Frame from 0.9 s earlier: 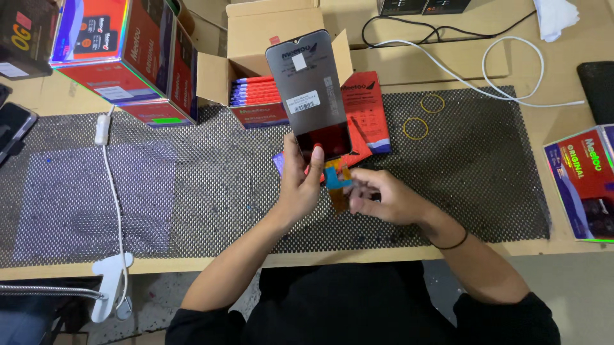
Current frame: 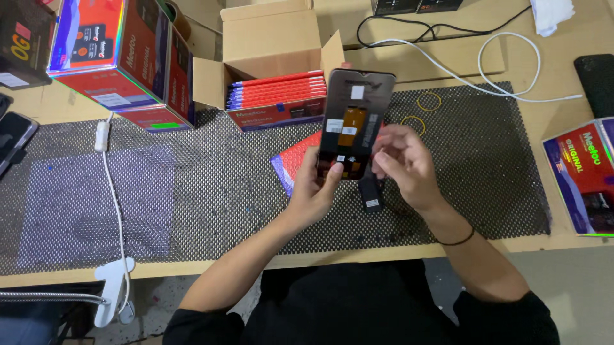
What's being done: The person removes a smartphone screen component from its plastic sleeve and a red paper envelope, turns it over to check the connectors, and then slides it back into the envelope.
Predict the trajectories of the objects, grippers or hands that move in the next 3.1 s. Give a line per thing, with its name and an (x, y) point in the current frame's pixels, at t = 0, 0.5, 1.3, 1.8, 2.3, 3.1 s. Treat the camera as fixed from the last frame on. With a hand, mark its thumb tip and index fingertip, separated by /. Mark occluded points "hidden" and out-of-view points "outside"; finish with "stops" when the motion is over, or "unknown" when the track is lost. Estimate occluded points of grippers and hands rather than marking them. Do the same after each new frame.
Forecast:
black smartphone screen with orange flex cable: (351, 123) (357, 131) (359, 137) (351, 147) (347, 150) (357, 132)
left hand: (338, 163)/(335, 151) (347, 168)/(344, 160) (343, 169)/(340, 164) (342, 172)/(355, 162) (344, 177)/(359, 161) (344, 171)/(339, 167)
right hand: (378, 159)/(374, 137) (372, 157)/(367, 152) (360, 164)/(357, 162) (349, 200)/(354, 154) (350, 194)/(351, 154) (368, 161)/(370, 127)

